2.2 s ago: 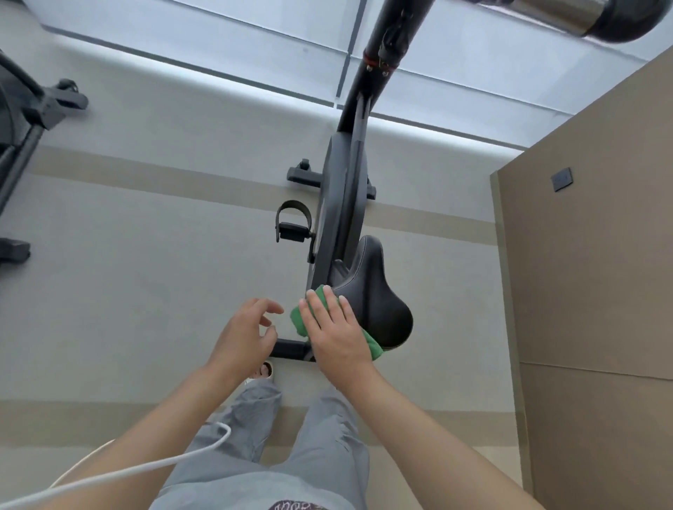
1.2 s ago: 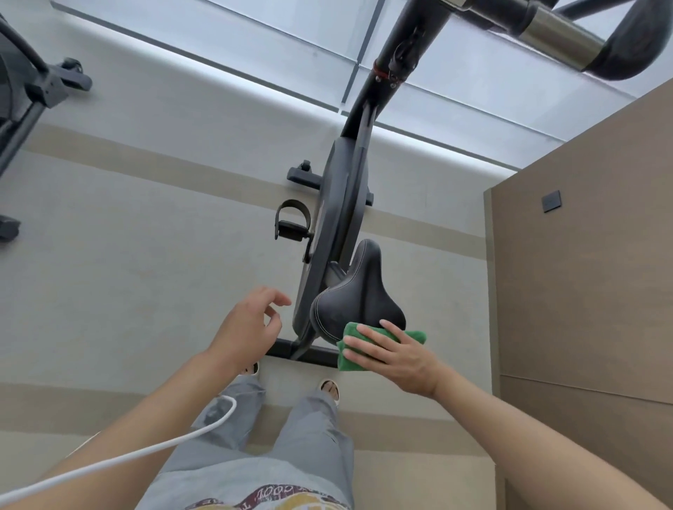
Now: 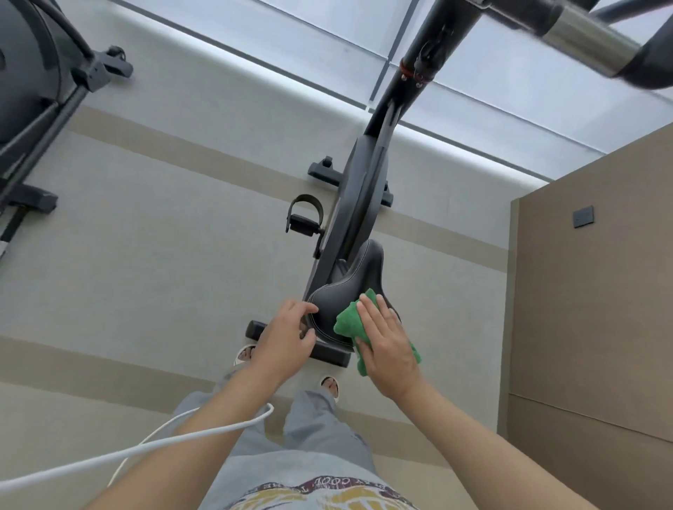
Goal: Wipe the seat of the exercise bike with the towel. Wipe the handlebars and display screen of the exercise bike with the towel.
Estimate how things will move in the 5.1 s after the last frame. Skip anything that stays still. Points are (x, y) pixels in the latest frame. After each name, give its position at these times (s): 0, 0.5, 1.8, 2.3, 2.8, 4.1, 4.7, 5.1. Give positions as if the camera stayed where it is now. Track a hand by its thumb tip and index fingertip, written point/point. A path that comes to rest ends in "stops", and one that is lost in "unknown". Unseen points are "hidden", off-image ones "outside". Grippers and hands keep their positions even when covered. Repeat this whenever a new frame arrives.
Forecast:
green towel: (367, 328) (349, 292) (376, 298) (370, 336) (352, 309) (378, 270) (401, 104) outside
left hand: (309, 331)/(317, 312) (318, 322)/(310, 306) (312, 321)/(316, 299) (319, 330)/(317, 298) (245, 308)/(260, 283) (313, 155)/(334, 156) (354, 25)/(376, 26) outside
right hand: (362, 335)/(363, 302) (320, 274)/(339, 283) (371, 283)/(391, 265) (345, 349)/(355, 313) (307, 309)/(317, 286) (362, 246)/(381, 236) (401, 85)/(429, 81) outside

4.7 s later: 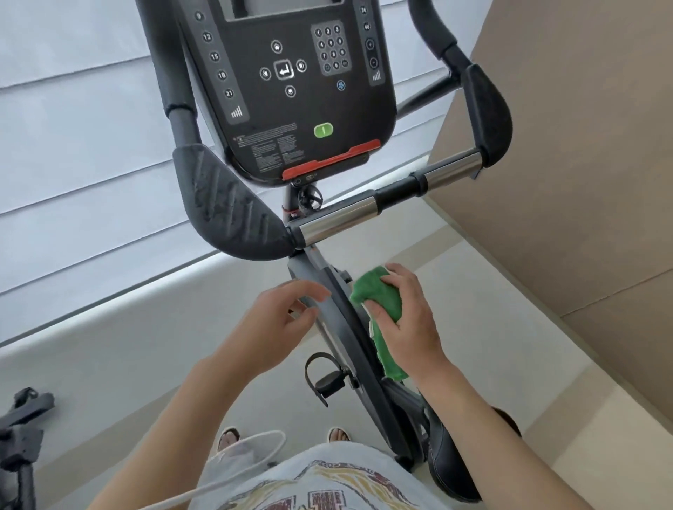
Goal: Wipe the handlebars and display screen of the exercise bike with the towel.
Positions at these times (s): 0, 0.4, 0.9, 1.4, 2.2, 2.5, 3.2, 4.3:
green towel: (383, 312) (304, 295) (174, 213) (189, 204) (200, 205) (196, 205) (180, 201) (227, 202)
left hand: (310, 306)/(329, 298) (247, 298)/(267, 299) (147, 240)/(158, 242) (118, 217)/(122, 215) (144, 190)/(144, 165) (147, 173)/(145, 150) (112, 176)/(112, 162) (189, 215)/(180, 210)
right hand: (370, 300)/(382, 278) (294, 286)/(316, 259) (161, 196)/(186, 168) (168, 150)/(186, 153) (183, 156)/(202, 159) (175, 167)/(188, 162) (161, 175)/(161, 156) (219, 130)/(233, 142)

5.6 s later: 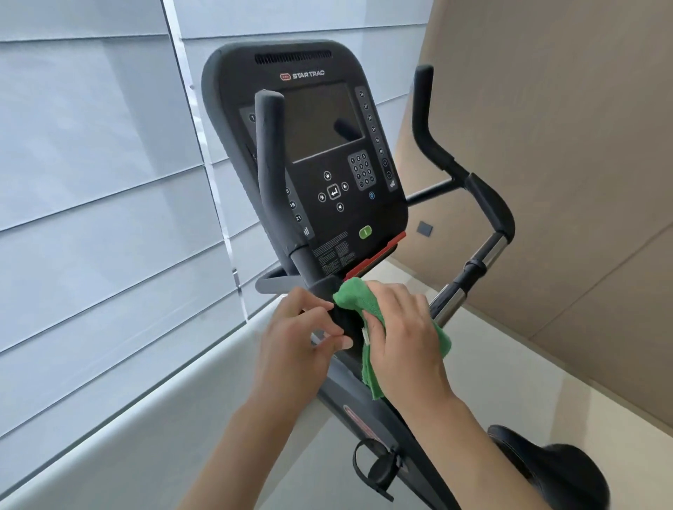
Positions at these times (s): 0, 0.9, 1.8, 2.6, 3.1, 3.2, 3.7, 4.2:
green towel: (379, 326) (342, 303) (361, 310) (331, 312) (377, 341) (370, 334) (387, 329) (421, 338)
left hand: (346, 342)/(337, 339) (324, 323)/(322, 317) (327, 318)/(327, 311) (220, 295)/(228, 288) (259, 321)/(265, 317) (256, 321)/(262, 317) (322, 320)/(340, 321) (343, 337)/(367, 337)
right hand: (371, 311)/(370, 286) (321, 280)/(308, 254) (349, 279)/(350, 257) (301, 298)/(291, 280) (339, 365)/(343, 369) (331, 358)/(335, 361) (344, 365)/(346, 368) (411, 382)/(414, 386)

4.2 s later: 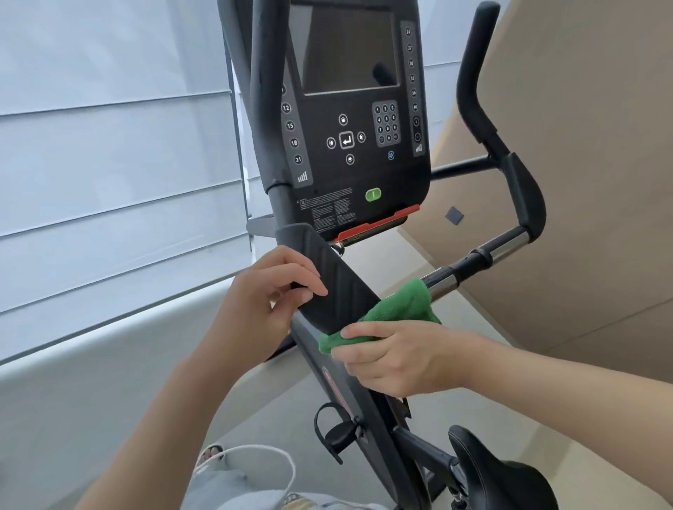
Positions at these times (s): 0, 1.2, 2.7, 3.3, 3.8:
green towel: (389, 315) (325, 277) (237, 21) (231, 9) (259, 55)
left hand: (299, 292)/(321, 296) (265, 242)/(246, 239) (253, 146)/(246, 120) (253, 149)/(247, 121) (254, 142)/(245, 113)
right hand: (363, 357)/(368, 362) (334, 271)/(312, 235) outside outside (208, 17)/(235, 11)

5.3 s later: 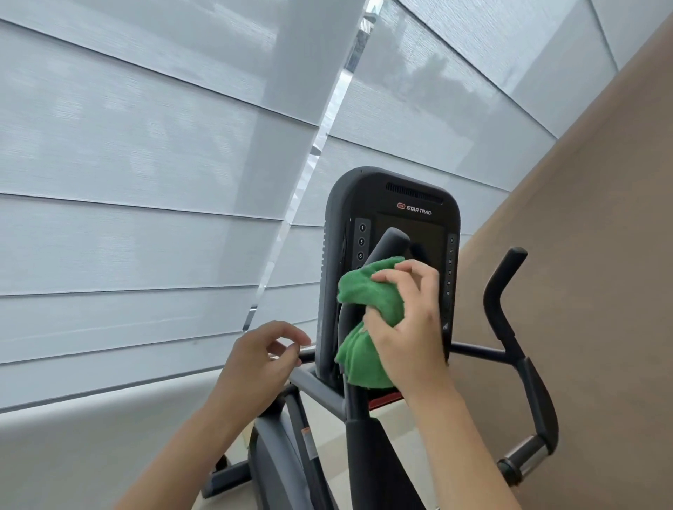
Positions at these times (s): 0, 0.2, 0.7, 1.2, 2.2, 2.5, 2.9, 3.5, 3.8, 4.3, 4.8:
green towel: (372, 319) (349, 364) (395, 410) (353, 406) (388, 429) (423, 304) (376, 286) (389, 275) (377, 312) (384, 398) (371, 378)
left hand: (293, 349)/(309, 348) (293, 349)/(309, 348) (302, 345)/(318, 348) (292, 336)/(309, 339) (353, 288)/(369, 267) (379, 267)/(410, 229) (380, 263)/(398, 234) (377, 261)/(397, 235) (375, 253)/(399, 235) (373, 252)/(396, 238) (370, 251)/(393, 237)
right hand: (371, 314)/(374, 285) (340, 364)/(342, 334) (393, 402)/(383, 371) (321, 428)/(316, 416) (399, 424)/(386, 386) (440, 303)/(450, 266) (382, 291)/(418, 246) (403, 269)/(402, 225) (387, 309)/(381, 281) (390, 383)/(375, 346) (382, 378)/(365, 343)

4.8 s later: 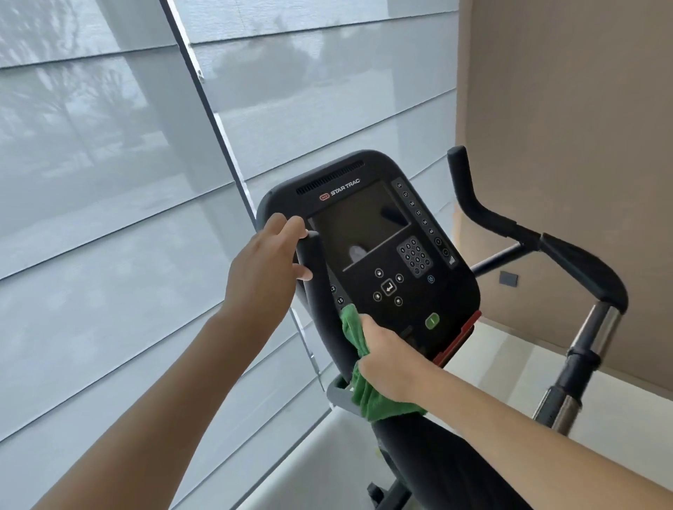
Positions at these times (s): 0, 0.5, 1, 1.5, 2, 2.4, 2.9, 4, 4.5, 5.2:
green towel: (370, 370) (352, 309) (341, 358) (301, 319) (273, 273) (307, 307) (309, 307) (475, 420) (540, 452) (522, 455)
left hand: (296, 266)/(298, 243) (303, 270)/(300, 236) (302, 340)/(309, 305) (349, 376)/(295, 290) (304, 294)/(270, 269) (328, 326)/(304, 307) (328, 331)/(301, 311) (464, 476)/(486, 400) (552, 500)/(542, 450) (483, 427)/(490, 436)
right hand: (378, 364)/(348, 342) (358, 312)/(349, 266) (348, 365)/(331, 316) (286, 338)/(300, 294) (327, 316)/(301, 289) (350, 351)/(326, 334) (378, 369)/(353, 353) (514, 409)/(508, 371) (581, 410)/(573, 384) (502, 449)/(489, 440)

